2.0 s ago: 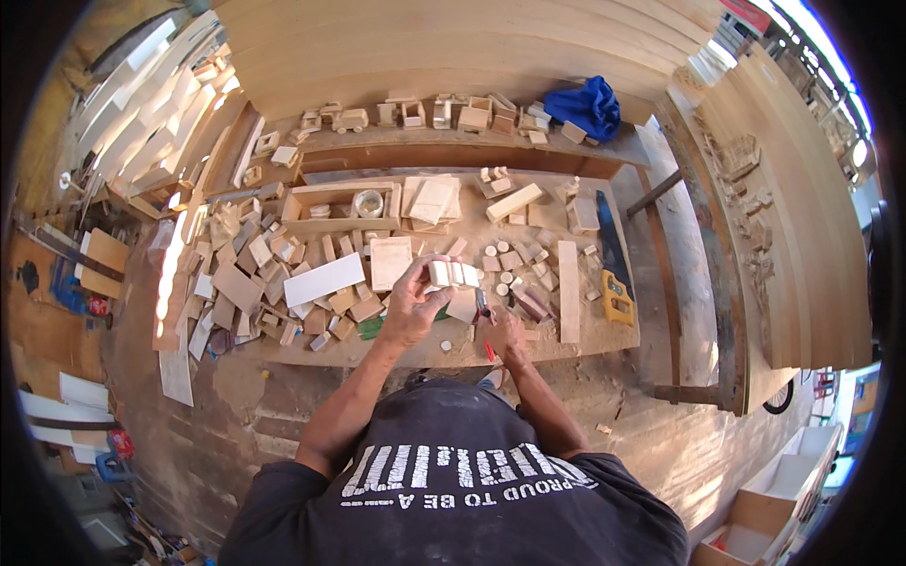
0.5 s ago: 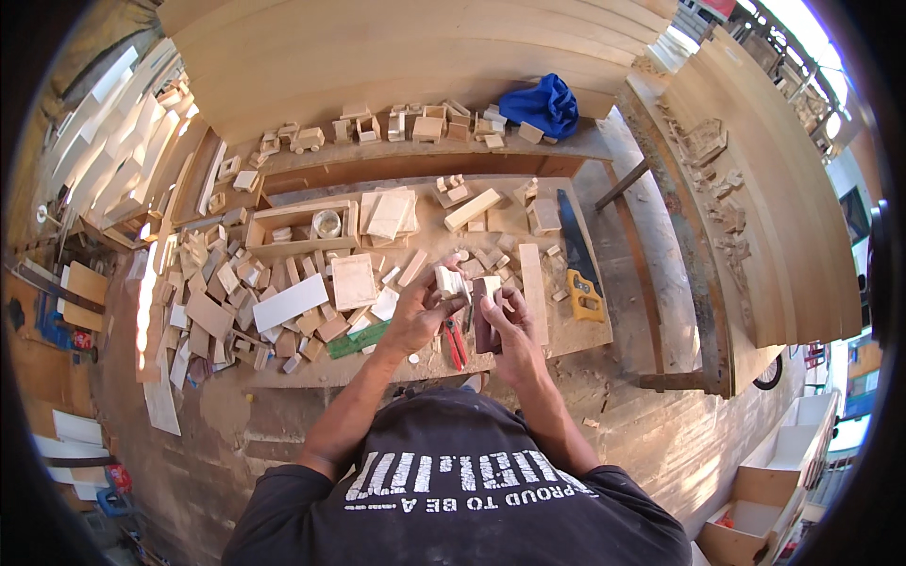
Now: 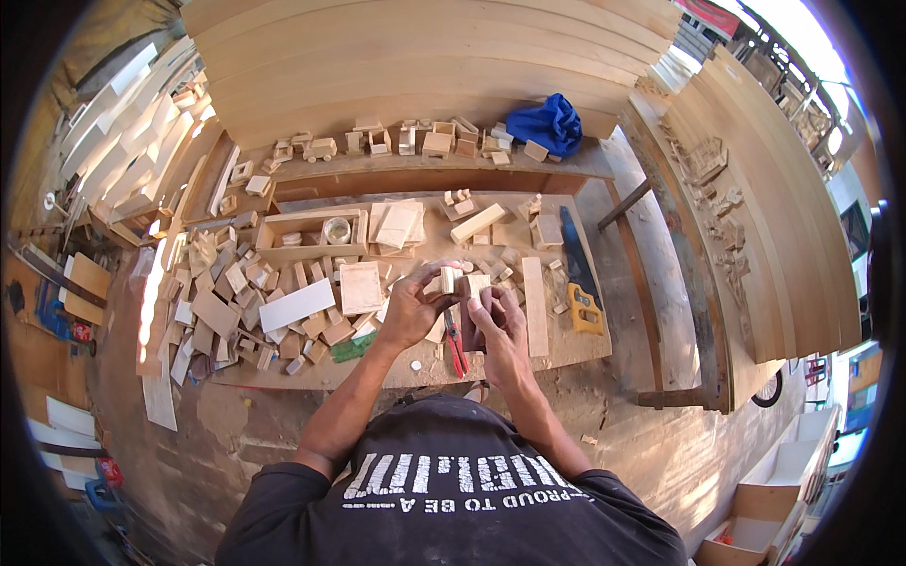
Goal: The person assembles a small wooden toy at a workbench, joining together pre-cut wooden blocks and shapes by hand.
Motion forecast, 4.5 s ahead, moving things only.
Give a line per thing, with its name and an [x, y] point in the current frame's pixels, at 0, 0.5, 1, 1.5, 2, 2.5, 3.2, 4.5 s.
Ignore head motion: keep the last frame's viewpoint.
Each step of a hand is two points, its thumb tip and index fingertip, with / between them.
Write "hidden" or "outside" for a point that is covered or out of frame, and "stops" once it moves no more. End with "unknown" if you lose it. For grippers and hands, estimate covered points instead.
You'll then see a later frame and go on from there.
small wooden toy car body: [450, 280] [476, 298] [503, 313] stops
dark reddish sandpaper: [471, 317] [500, 333] [516, 336] [508, 331] stops
rectangular wooden sanding block: [480, 291] [512, 317] [529, 323] [518, 317] stops
left hand: [454, 296]/[460, 265] [484, 314]/[481, 293] [501, 321]/[506, 303] [504, 313]/[504, 299] [499, 305]/[501, 301] stops
right hand: [475, 301]/[475, 295] [507, 318]/[507, 315] [525, 325]/[523, 321] [513, 317]/[512, 316] [514, 319]/[514, 327] [513, 321]/[516, 334] [517, 330]/[515, 338] [518, 320]/[516, 336]

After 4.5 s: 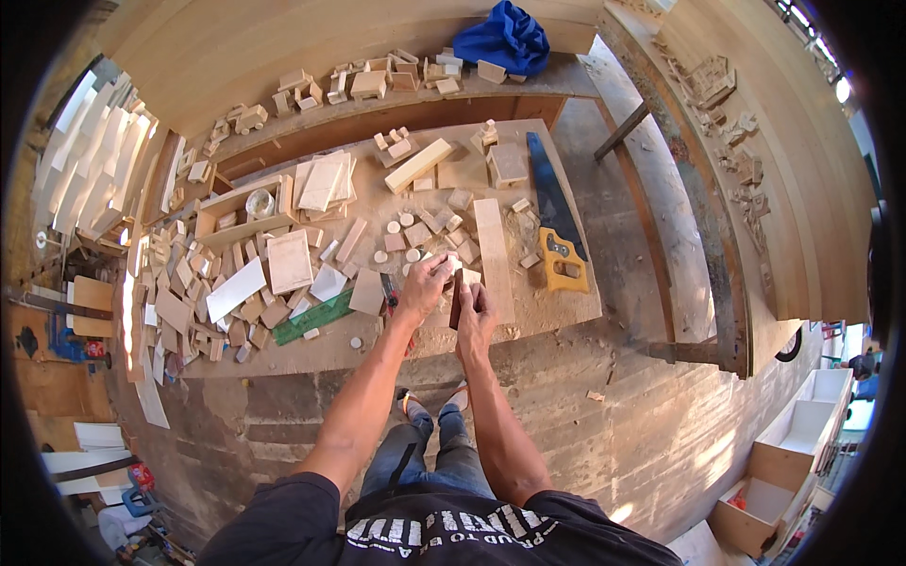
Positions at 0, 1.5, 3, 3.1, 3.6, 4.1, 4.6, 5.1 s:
dark reddish sandpaper: [457, 300] [466, 314] [456, 293] [454, 297] [454, 298] [454, 303] [454, 299] [458, 278]
rectangular wooden sanding block: [470, 284] [479, 299] [471, 278] [470, 280] [468, 283] [469, 288] [470, 284] [472, 263]
right hand: [468, 280]/[468, 301] [478, 302]/[481, 297] [467, 278]/[471, 275] [466, 281]/[472, 278] [465, 285]/[471, 281] [466, 289]/[472, 285] [467, 283]/[471, 281] [469, 265]/[472, 266]

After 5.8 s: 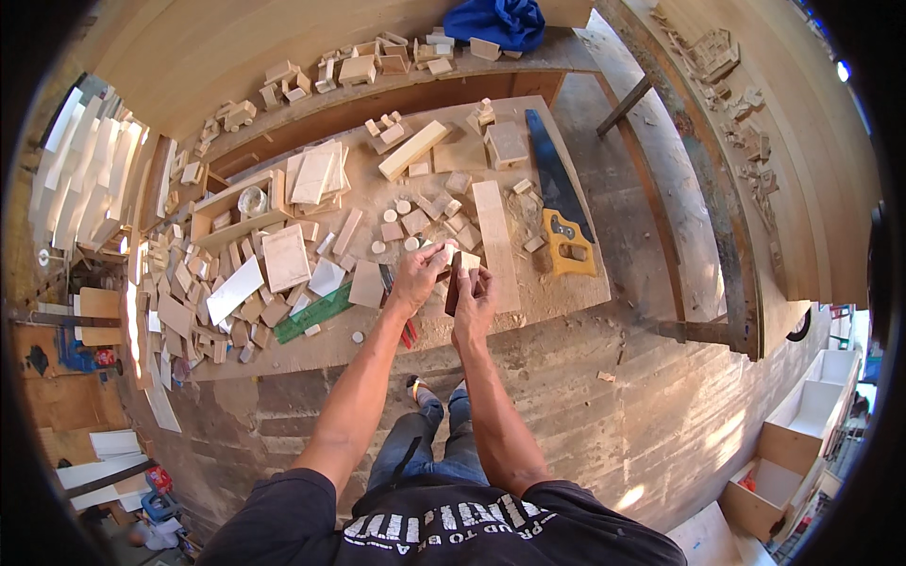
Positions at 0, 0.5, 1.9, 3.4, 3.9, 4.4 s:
dark reddish sandpaper: [453, 286] [455, 281] [506, 339] [487, 310] [544, 234] [482, 279]
rectangular wooden sanding block: [469, 267] [472, 263] [520, 323] [497, 287] [520, 265] [520, 265]
left hand: [447, 252]/[456, 245] [448, 252]/[457, 247] [421, 231]/[437, 229] [450, 252]/[459, 247] [462, 263]/[457, 244] [453, 252]/[460, 243]
right hand: [465, 271]/[472, 266] [467, 271]/[474, 266] [518, 326]/[518, 324] [496, 290]/[497, 285] [556, 233]/[556, 228] [478, 262]/[472, 266]

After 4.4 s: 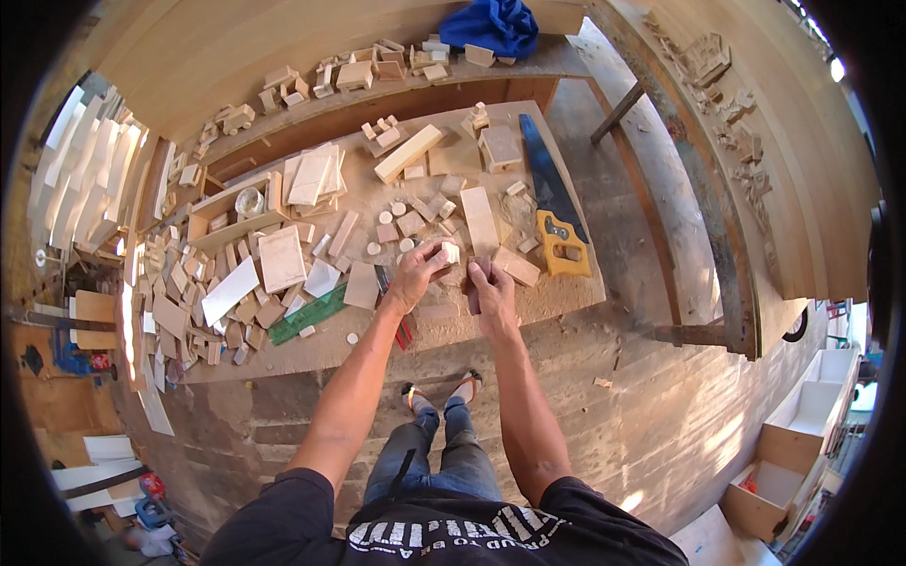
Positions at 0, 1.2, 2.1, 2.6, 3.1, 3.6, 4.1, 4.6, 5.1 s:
dark reddish sandpaper: [477, 280] [464, 266] [465, 265] [476, 276] [464, 269] [468, 265] [466, 270] [470, 260] [483, 281]
right hand: [473, 263]/[467, 267] [458, 249]/[457, 262] [457, 255]/[456, 266] [476, 258]/[468, 263] [461, 253]/[457, 267] [460, 253]/[457, 266] [460, 258]/[458, 274] [461, 249]/[459, 263] [486, 261]/[481, 272]

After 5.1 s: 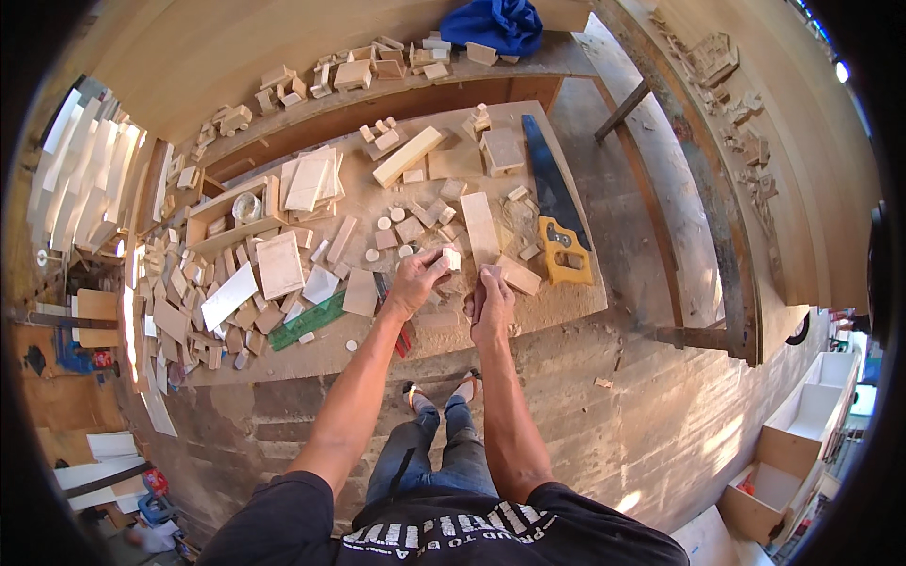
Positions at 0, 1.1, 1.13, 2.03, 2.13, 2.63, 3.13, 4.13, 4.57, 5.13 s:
dark reddish sandpaper: [483, 289] [467, 269] [467, 273] [468, 272] [469, 272] [470, 265] [469, 265] [466, 292] [468, 281] [470, 277]
right hand: [486, 268]/[482, 280] [461, 260]/[459, 273] [461, 261]/[459, 274] [462, 259]/[459, 272] [462, 259]/[459, 272] [462, 258]/[461, 274] [463, 255]/[459, 269] [463, 275]/[459, 291] [467, 267]/[460, 282] [466, 258]/[461, 275]

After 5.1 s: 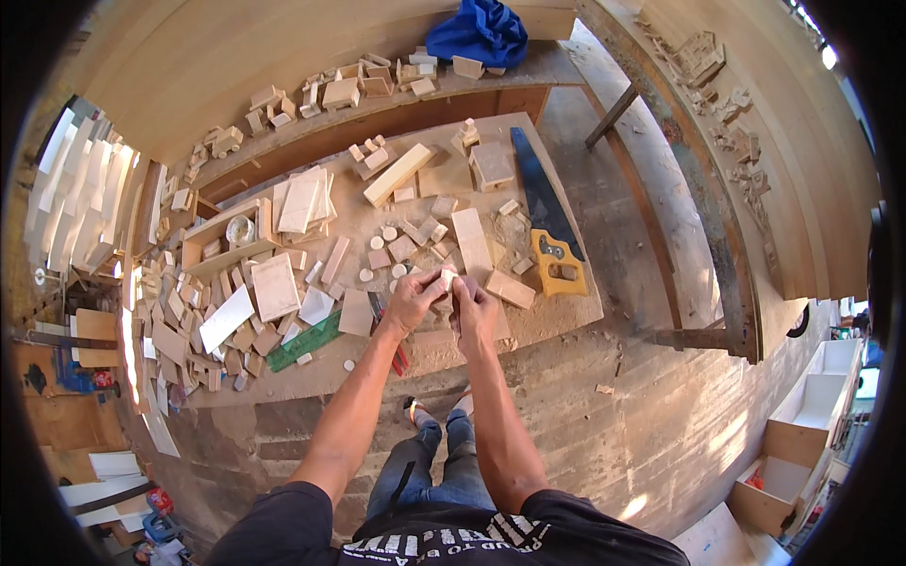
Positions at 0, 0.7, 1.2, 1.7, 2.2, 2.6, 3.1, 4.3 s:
small wooden toy car body: [446, 280] [446, 277] [448, 275] [448, 276] [449, 276] [475, 310] [494, 458] [304, 365]
dark reddish sandpaper: [464, 291] [466, 284] [470, 275] [471, 292] [471, 291] [517, 322] [582, 423] [387, 374]
left hand: [446, 278]/[453, 269] [444, 276]/[453, 267] [446, 276]/[453, 267] [446, 276]/[454, 268] [445, 275]/[454, 267] [432, 298]/[464, 285] [473, 463]/[468, 416] [339, 398]/[282, 344]
right hand: [460, 273]/[455, 290] [463, 268]/[460, 287] [466, 260]/[463, 275] [473, 276]/[462, 288] [466, 279]/[462, 294] [491, 336]/[506, 305] [545, 460]/[547, 377] [383, 351]/[360, 329]

